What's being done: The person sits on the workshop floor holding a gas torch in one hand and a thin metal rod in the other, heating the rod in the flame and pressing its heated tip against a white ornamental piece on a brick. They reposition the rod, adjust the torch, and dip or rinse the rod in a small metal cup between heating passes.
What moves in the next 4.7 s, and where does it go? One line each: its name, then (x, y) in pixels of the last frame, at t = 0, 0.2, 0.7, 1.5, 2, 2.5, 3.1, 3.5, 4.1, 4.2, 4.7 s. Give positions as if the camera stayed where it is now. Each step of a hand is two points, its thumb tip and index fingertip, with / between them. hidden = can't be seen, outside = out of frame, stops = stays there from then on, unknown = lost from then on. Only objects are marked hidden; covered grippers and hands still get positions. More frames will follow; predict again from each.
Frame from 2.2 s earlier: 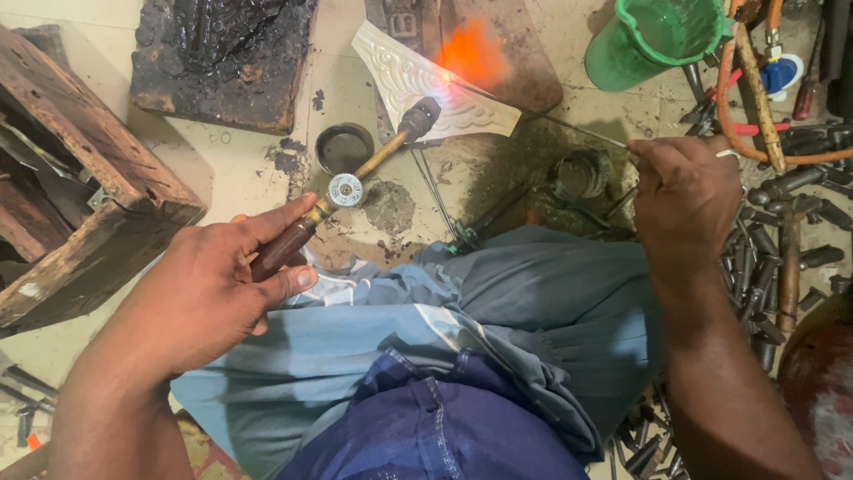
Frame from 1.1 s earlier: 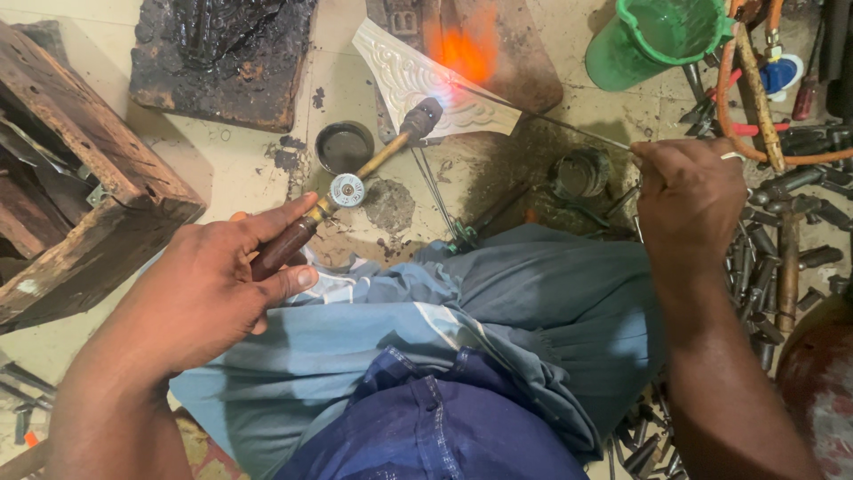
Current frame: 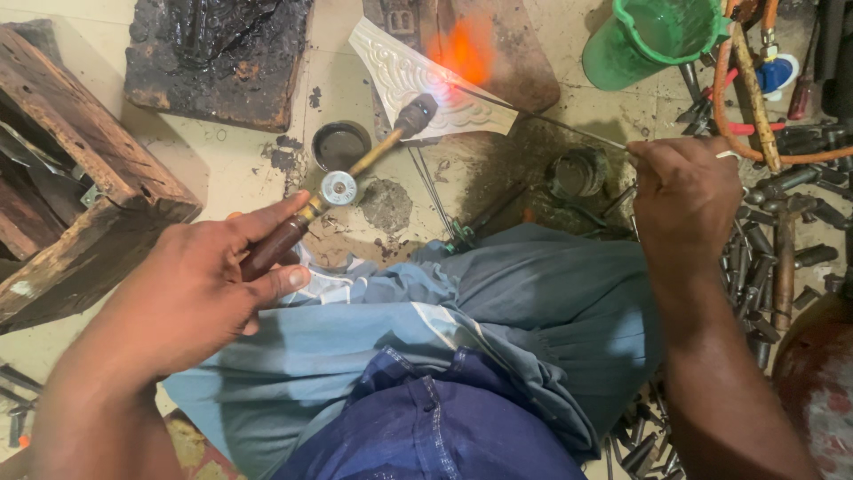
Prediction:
brass gas torch with brown handle: (339, 187) (322, 174) (313, 172) (281, 143) (188, 165) (265, 178) (291, 170) (241, 156) (282, 176) (263, 169) (261, 175)
thin metal rod with looped end: (580, 129) (581, 129) (580, 128) (518, 215) (390, 171) (343, 192) (333, 156) (352, 189) stops
long steel tweezers: (431, 188) (431, 188) (431, 188) (431, 188) (431, 188) (431, 188) (431, 188) (431, 188) (431, 188) (426, 177) (443, 202)
left hand: (311, 277)/(305, 201) (303, 263)/(292, 188) (291, 268)/(278, 188) (251, 257)/(235, 160) (161, 276)/(111, 178) (236, 290)/(211, 196) (272, 274)/(245, 202) (253, 230)/(216, 181) (289, 249)/(267, 212) (281, 246)/(260, 213) (274, 246)/(250, 212)
right hand: (646, 154)/(637, 156) (653, 158)/(637, 156) (656, 156)/(638, 156) (581, 286)/(580, 267) (425, 235)/(416, 224) (363, 255)/(365, 209) (267, 220)/(281, 185) (407, 234)/(411, 209) (440, 207)/(439, 203) (436, 215)/(437, 208) (425, 222)/(421, 207)

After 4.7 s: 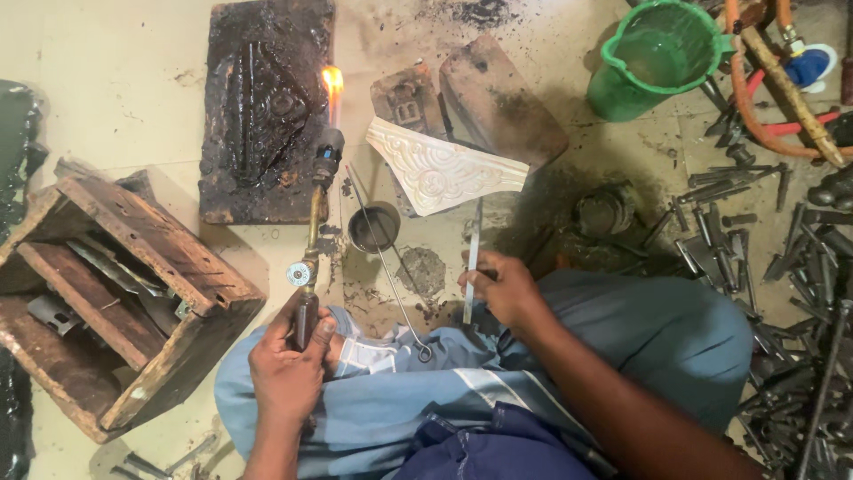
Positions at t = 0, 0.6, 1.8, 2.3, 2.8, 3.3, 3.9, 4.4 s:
brass gas torch with brown handle: (312, 259) (313, 263) (320, 261) (333, 255) (337, 241) stops
white embossed triangular ornamental plate: (441, 169) (441, 169) (441, 169) (457, 147) (428, 136) (460, 140) (467, 130) (467, 130)
long steel tweezers: (472, 264) (470, 268) (477, 243) (489, 189) (469, 127) (510, 132) (504, 216) (481, 211)
left hand: (330, 321)/(307, 293) (329, 326)/(306, 297) (337, 323)/(314, 296) (349, 316)/(334, 292) (357, 306)/(331, 274) (353, 306)/(331, 276) (351, 308)/(343, 293) (350, 306)/(336, 284)
right hand: (467, 273)/(461, 258) (469, 272)/(462, 267) (484, 249)/(477, 243) (512, 205)/(505, 199) (527, 128)/(506, 113) (565, 127)/(540, 116) (524, 235)/(522, 223) (495, 219)/(493, 215)

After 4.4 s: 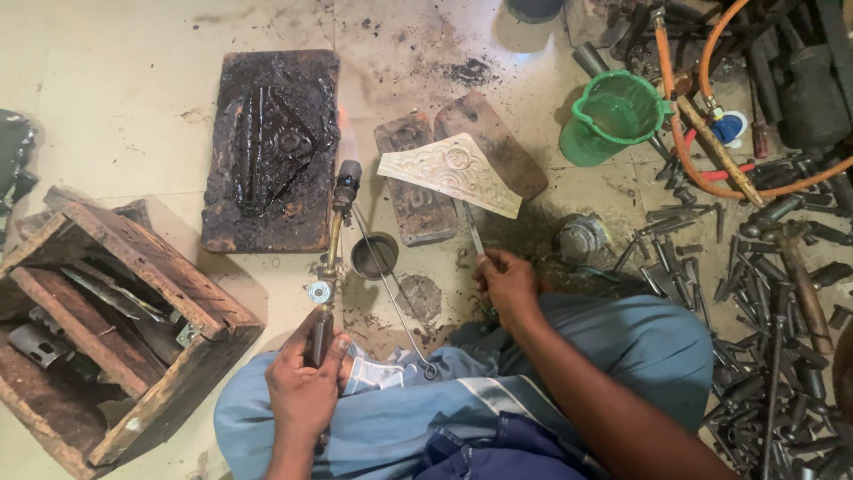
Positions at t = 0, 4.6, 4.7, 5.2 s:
white embossed triangular ornamental plate: (453, 171) hidden hidden (477, 103)
long steel tweezers: (476, 240) hidden hidden (526, 149)
right hand: (479, 252)/(475, 249) outside outside (532, 177)/(529, 176)

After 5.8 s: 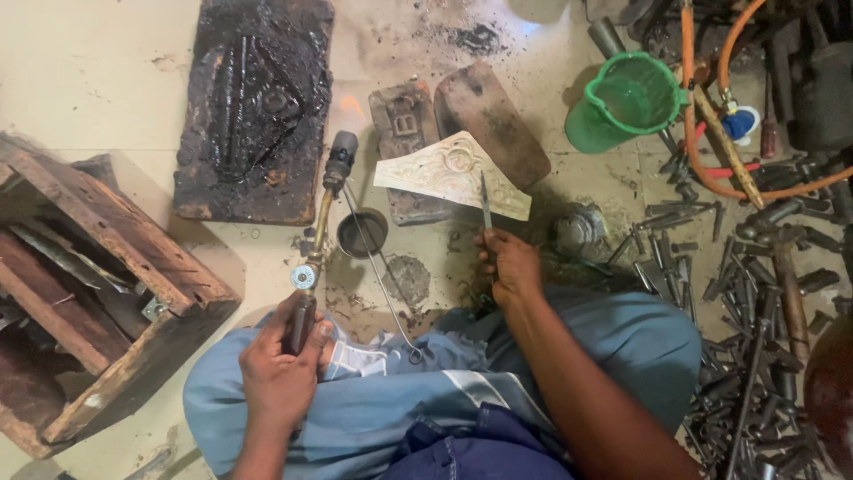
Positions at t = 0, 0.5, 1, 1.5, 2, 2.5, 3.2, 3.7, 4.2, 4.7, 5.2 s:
brass gas torch with brown handle: (313, 261) (308, 260) (301, 260) (299, 261) (321, 255) (325, 252) (324, 227) (316, 196) stops
thin metal rod with looped end: (377, 273) (377, 273) (377, 273) (377, 273) (377, 273) (377, 273) (377, 273) (377, 273) (377, 273) (360, 239) (341, 219)
long steel tweezers: (486, 217) (476, 264) (630, 234) (610, 233) (409, 224) (449, 270) (456, 268) (451, 269) (449, 277) (444, 279) (445, 286)
small round metal cup: (361, 233) (361, 233) (361, 233) (361, 233) (361, 233) (407, 270) stops
left hand: (326, 324)/(309, 295) (319, 325)/(295, 294) (305, 324)/(281, 294) (296, 324)/(270, 296) (335, 316)/(314, 280) (353, 306)/(330, 271) (324, 284)/(300, 245) (309, 234)/(295, 208) (342, 256)/(334, 256) (370, 292)/(359, 299) (409, 305)/(396, 239)
right hand: (488, 228)/(482, 228) (479, 279)/(472, 280) (644, 249)/(644, 230) (615, 238)/(620, 240) (426, 247)/(419, 242) (469, 265)/(471, 269) (478, 279)/(477, 268) (471, 283)/(473, 272) (464, 287)/(465, 280) (456, 290)/(456, 282) (454, 296)/(454, 286)

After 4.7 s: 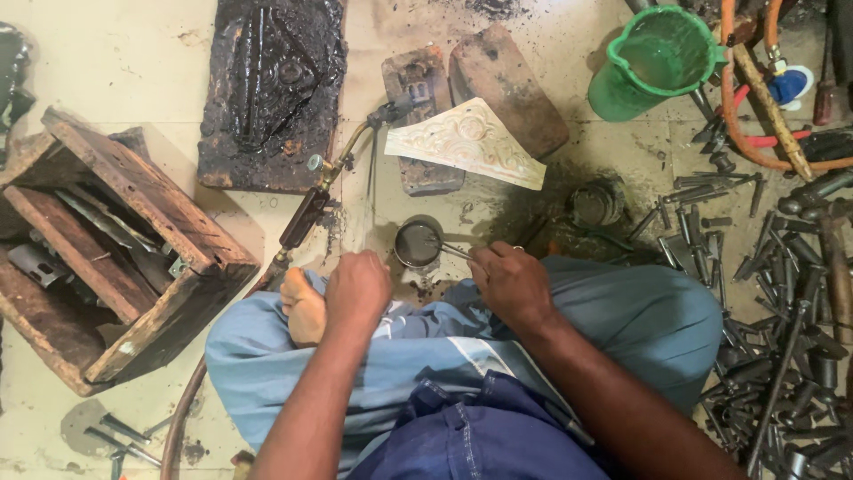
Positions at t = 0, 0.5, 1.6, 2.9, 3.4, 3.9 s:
thin metal rod with looped end: (371, 207) (352, 188) stops
long steel tweezers: (460, 253) (460, 259) (505, 343) (508, 374) (516, 364) (536, 361)
small round metal cup: (418, 243) (423, 244) (394, 294) (382, 346) (388, 356) (387, 353)
left hand: (387, 265)/(376, 272) (426, 279)/(413, 214) (426, 328)/(357, 239) (426, 372)/(320, 268) (433, 386)/(336, 264) (434, 384)/(333, 263)
right hand: (471, 265)/(472, 256) (469, 270)/(469, 260) (481, 349)/(487, 325) (483, 384)/(489, 350) (508, 385)/(505, 345) (517, 370)/(514, 335)

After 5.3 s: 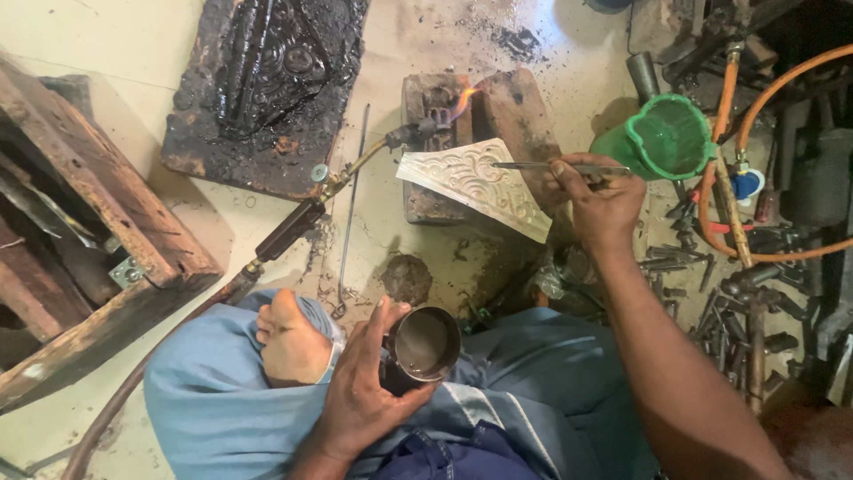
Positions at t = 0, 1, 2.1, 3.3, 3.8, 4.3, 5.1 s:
long steel tweezers: (557, 167) (552, 163) (538, 155) (535, 174) stops
small round metal cup: (422, 347) (425, 346) (427, 344) (433, 282) (434, 282) (434, 280) (416, 269)
left hand: (435, 380)/(381, 296) (439, 381)/(379, 296) (443, 378)/(381, 290) (439, 314)/(422, 248) (442, 314)/(422, 246) (441, 314)/(422, 247) (417, 299)/(403, 241)
right hand: (559, 165)/(561, 160) (552, 158)/(553, 155) (536, 151)/(540, 144) (532, 176)/(540, 164) (532, 171)/(538, 164) (536, 172)/(538, 165) (543, 172)/(545, 160)

